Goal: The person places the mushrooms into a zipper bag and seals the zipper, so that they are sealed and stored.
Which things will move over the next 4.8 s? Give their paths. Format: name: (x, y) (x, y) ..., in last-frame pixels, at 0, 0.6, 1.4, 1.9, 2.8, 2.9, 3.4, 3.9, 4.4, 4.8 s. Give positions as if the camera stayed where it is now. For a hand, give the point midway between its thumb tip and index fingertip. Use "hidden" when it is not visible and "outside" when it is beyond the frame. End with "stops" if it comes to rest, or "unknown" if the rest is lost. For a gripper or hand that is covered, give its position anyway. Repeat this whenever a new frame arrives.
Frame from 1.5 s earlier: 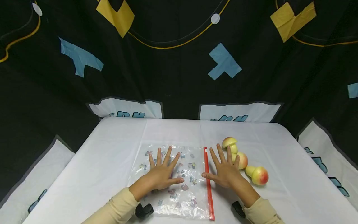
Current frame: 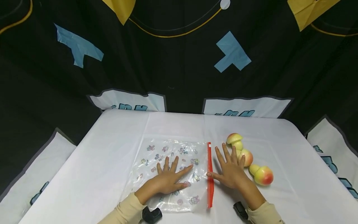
left hand: (187, 174) (183, 174) (181, 176) (184, 170) (176, 177) (176, 177) (174, 179) (176, 175) (180, 167) (181, 167)
right hand: (206, 160) (206, 172) (206, 175) unknown

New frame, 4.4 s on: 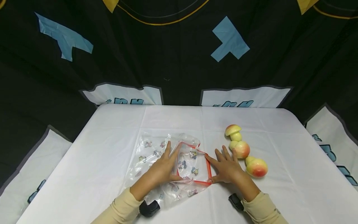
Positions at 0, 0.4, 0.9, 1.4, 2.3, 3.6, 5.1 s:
yellow and red toy mushroom: (240, 149) (240, 149) (240, 149) (240, 149) (228, 149) (192, 159) hidden

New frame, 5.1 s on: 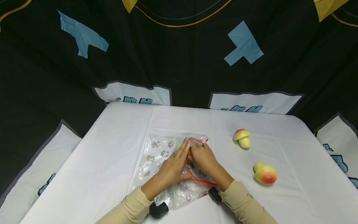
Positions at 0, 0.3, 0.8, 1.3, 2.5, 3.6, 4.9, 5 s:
yellow and red toy mushroom: (242, 138) (242, 138) (242, 138) (242, 138) (242, 138) (240, 136) (222, 146) (219, 149)
right hand: (186, 153) (185, 152) (184, 154) (181, 156) (199, 155) (232, 139) (215, 145) (212, 147)

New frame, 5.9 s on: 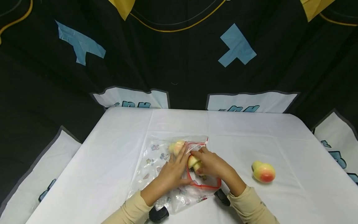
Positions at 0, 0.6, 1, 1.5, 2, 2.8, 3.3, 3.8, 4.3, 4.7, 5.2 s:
yellow and red toy mushroom: (195, 163) (189, 165) (184, 172) (184, 173) (173, 186) stops
yellow and red toy mushroom: (263, 172) (263, 172) (263, 172) (263, 172) (263, 172) (263, 172) (263, 172) (261, 169) (253, 163) (227, 165) (200, 167)
right hand: (189, 163) (183, 163) (181, 169) (182, 172) (179, 169) (222, 157) (256, 160) (248, 165) (240, 161) (217, 164) (193, 167)

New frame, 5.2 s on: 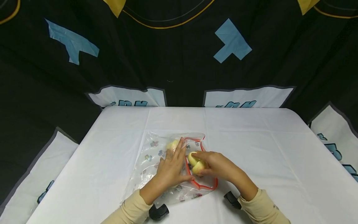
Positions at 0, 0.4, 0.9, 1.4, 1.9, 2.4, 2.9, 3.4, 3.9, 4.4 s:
yellow and red toy mushroom: (196, 164) (190, 162) (186, 162) (184, 163) (186, 161) (186, 162) (185, 162) stops
left hand: (186, 160) (187, 161) (188, 158) (188, 158) (187, 159) (188, 161) (188, 162) (190, 162) (203, 193) (196, 201)
right hand: (191, 164) (184, 162) (178, 160) (176, 161) (176, 159) (180, 160) (180, 161) (190, 161) (210, 139) (210, 138)

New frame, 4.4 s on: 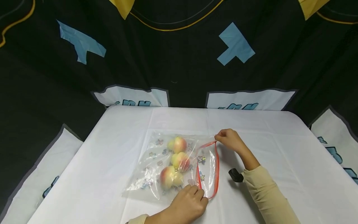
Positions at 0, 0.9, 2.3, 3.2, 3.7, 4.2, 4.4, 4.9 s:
clear zipper bag with red seal: (175, 166) (175, 173) (187, 166) (186, 166) (184, 160) (191, 163) stops
left hand: (197, 199) (220, 207) (218, 131) (214, 129) (204, 120) (214, 121) (211, 113) (181, 144)
right hand: (212, 138) (207, 134) (219, 136) (214, 135) (213, 160) (223, 192) (230, 184) (201, 138)

